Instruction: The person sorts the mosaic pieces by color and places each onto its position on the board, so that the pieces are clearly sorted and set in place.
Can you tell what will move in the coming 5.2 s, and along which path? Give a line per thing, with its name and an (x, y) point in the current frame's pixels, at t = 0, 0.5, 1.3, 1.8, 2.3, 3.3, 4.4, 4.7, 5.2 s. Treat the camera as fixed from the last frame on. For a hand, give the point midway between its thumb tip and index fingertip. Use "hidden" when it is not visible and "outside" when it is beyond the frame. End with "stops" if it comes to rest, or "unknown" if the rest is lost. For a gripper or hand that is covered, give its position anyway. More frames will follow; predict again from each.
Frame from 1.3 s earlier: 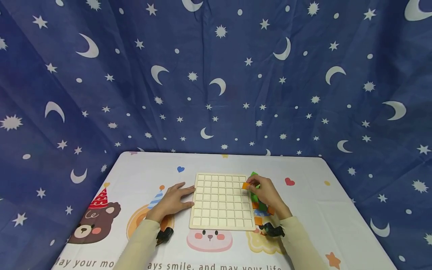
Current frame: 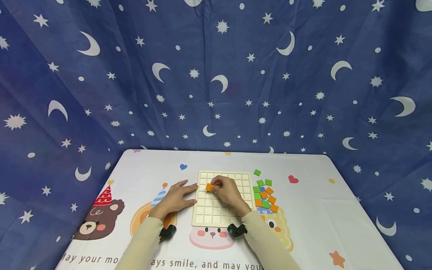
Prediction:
right hand: (211, 186) (204, 185) (204, 186) (203, 184) (206, 181) (233, 176) (265, 178) (270, 179) (272, 184)

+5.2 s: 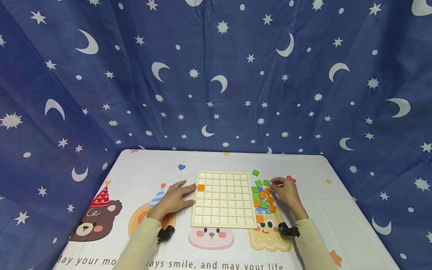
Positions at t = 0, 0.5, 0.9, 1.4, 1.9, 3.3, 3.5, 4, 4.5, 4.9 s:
orange square mosaic tile: (267, 191) (267, 191) (268, 191) (268, 191) (267, 191) (261, 183) (257, 184) (246, 185) (235, 186) (226, 187)
right hand: (270, 184) (269, 190) (268, 189) (268, 191) (268, 191) (263, 182) (259, 183) (247, 184) (236, 186) (227, 187)

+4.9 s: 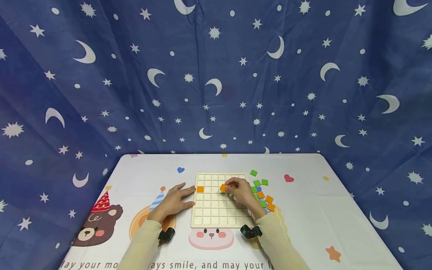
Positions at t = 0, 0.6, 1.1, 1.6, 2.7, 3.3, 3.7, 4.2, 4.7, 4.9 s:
orange square mosaic tile: (223, 187) (212, 188) (209, 188) stops
right hand: (225, 187) (213, 186) (209, 186) (208, 186) (216, 182) (232, 182) (243, 183) (254, 186) (261, 190) (262, 190)

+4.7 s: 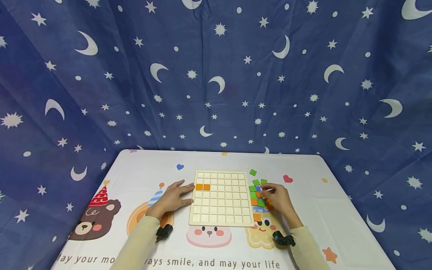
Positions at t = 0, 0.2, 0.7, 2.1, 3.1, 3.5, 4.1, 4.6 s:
orange square mosaic tile: (260, 195) (260, 195) (259, 194) (258, 191) (237, 188) (230, 187) (220, 185) (215, 187)
right hand: (260, 189) (261, 190) (260, 194) (259, 190) (238, 188) (231, 186) (221, 185) (217, 185)

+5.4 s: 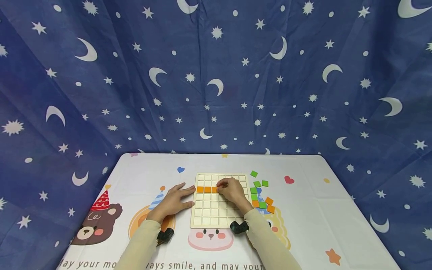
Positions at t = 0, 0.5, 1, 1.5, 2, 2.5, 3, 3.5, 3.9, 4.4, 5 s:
orange square mosaic tile: (269, 201) (269, 201) (269, 201) (269, 201) (269, 201) (269, 201) (269, 200) (269, 201) (270, 201) (268, 195) (253, 192)
right hand: (216, 188) (218, 186) (229, 187) (247, 192) (260, 195) (270, 197) (271, 201) (270, 202) (271, 201) (270, 194) (255, 190)

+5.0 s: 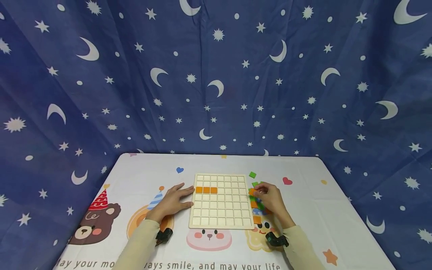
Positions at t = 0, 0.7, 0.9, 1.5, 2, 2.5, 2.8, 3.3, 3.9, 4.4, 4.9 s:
orange square mosaic tile: (252, 192) (232, 187) (228, 186) (222, 188) stops
right hand: (254, 191) (233, 187) (229, 186) (223, 186) (222, 188) (221, 188) (221, 188) (222, 185) (239, 192) (254, 195) (264, 200)

